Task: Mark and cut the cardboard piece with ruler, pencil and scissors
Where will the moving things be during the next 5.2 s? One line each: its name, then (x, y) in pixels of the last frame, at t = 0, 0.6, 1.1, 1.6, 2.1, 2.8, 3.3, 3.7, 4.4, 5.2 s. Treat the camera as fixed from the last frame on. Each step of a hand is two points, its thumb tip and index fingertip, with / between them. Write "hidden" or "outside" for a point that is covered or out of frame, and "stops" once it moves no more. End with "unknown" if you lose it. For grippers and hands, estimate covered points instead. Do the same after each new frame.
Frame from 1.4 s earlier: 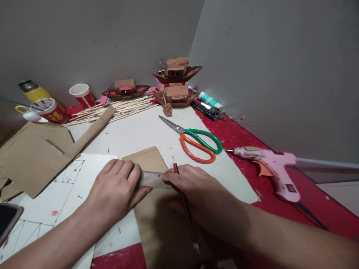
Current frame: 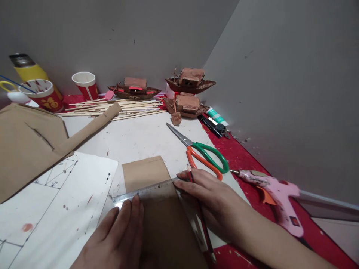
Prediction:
clear plastic ruler: (150, 193) (151, 193) (151, 193) (150, 193) (151, 194) (145, 198) (140, 198) (142, 198) (152, 194) (154, 194)
red and black pencil: (200, 211) (202, 214) (201, 212) (201, 212) (202, 215) (158, 166) (149, 169) (140, 164) (162, 158) (194, 156)
left hand: (146, 247)/(143, 211) (145, 244)/(143, 212) (152, 249)/(144, 210) (151, 251)/(146, 210) (149, 250)/(153, 209) outside/(153, 209) outside/(152, 212) outside/(153, 211) outside/(153, 208) outside/(153, 209)
right hand: (192, 191)/(171, 186) (193, 192)/(174, 187) (191, 190)/(174, 187) (192, 191)/(174, 187) (190, 193)/(173, 188) (128, 180)/(142, 197) (122, 182)/(134, 196) (120, 184)/(134, 195) (143, 175)/(161, 185) (170, 164)/(183, 180)

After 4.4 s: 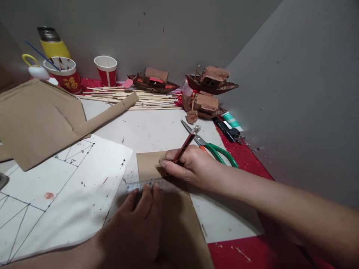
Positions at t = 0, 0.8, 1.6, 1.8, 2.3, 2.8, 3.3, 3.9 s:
clear plastic ruler: (162, 184) (163, 184) (173, 211) (212, 207) (236, 208) (204, 169) (220, 210) (220, 210)
red and black pencil: (183, 149) (215, 152) (230, 246) (276, 265) (243, 226) (208, 183) (246, 205) (238, 218)
rectangular brown cardboard piece: (171, 211) (171, 211) (171, 211) (171, 211) (164, 212) (94, 156) (132, 159) (140, 175)
left hand: (171, 257)/(162, 197) (172, 259)/(162, 198) (161, 259)/(161, 204) (144, 228)/(134, 187) (178, 215)/(159, 222) (55, 185)/(36, 199) (120, 176)/(96, 185) (150, 231)/(127, 218)
right hand: (161, 164)/(178, 175) (188, 157)/(198, 174) (204, 221)/(192, 203) (233, 229)/(215, 207) (232, 220)/(204, 189) (195, 180)/(193, 162) (248, 180)/(204, 158) (206, 223)/(186, 202)

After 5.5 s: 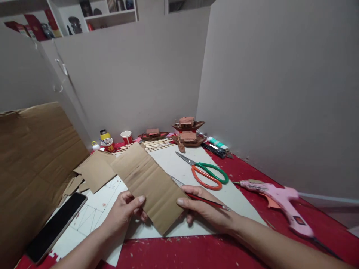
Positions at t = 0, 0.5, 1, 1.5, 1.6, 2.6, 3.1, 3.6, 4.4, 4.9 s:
clear plastic ruler: (178, 183) (178, 183) (178, 183) (178, 182) (179, 181) (174, 168) (170, 175) (172, 180) (168, 178) (169, 178)
red and black pencil: (205, 200) (206, 203) (207, 205) (199, 197) (200, 198) (209, 192) (207, 196) (201, 193) (197, 190) (200, 186)
rectangular brown cardboard piece: (150, 187) (152, 191) (155, 199) (159, 208) (160, 209) (183, 228) stops

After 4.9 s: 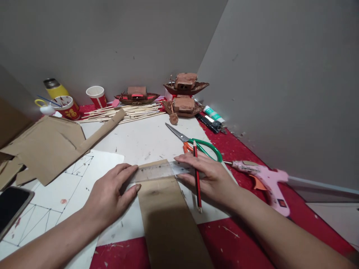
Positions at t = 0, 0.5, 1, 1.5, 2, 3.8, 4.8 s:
clear plastic ruler: (160, 172) (162, 176) (173, 171) (163, 156) (168, 158) (135, 155) (148, 160)
red and black pencil: (197, 176) (209, 160) (207, 138) (228, 161) (227, 166) hidden (235, 178)
left hand: (137, 183)/(137, 167) (133, 174)/(137, 175) (140, 185)/(142, 175) (142, 187)/(138, 183) (145, 191)/(141, 187) (129, 163)/(136, 155) (144, 162)/(148, 155)
right hand: (180, 172)/(174, 161) (192, 160)/(190, 150) (207, 145)/(205, 144) (201, 154)/(199, 162) (200, 155)/(190, 162) unknown

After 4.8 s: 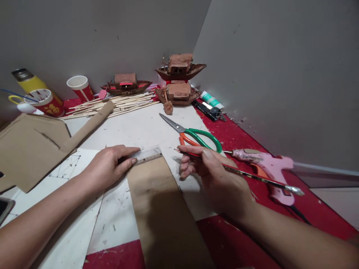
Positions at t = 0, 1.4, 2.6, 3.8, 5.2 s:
red and black pencil: (236, 171) (185, 161) (183, 162) (201, 138) (182, 160)
left hand: (135, 159)/(140, 151) (128, 161)/(141, 153) stops
right hand: (200, 148)/(180, 150) (150, 162)/(155, 167) (150, 164)/(150, 167) (168, 138)/(170, 139) (151, 164)/(149, 167)

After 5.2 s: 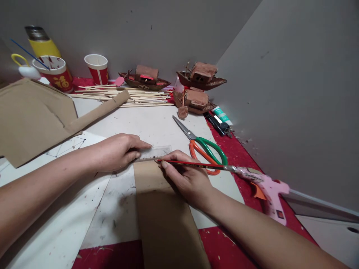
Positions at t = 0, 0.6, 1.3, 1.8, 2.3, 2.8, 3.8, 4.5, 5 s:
red and black pencil: (199, 165) (197, 162) (197, 160) (202, 159) (240, 156) (225, 160) (205, 162) stops
right hand: (163, 162)/(160, 166) (165, 162)/(162, 166) (165, 162)/(163, 166) (166, 160)/(167, 164) (196, 151)/(194, 153) (185, 155)/(184, 157) (174, 160)/(171, 164) stops

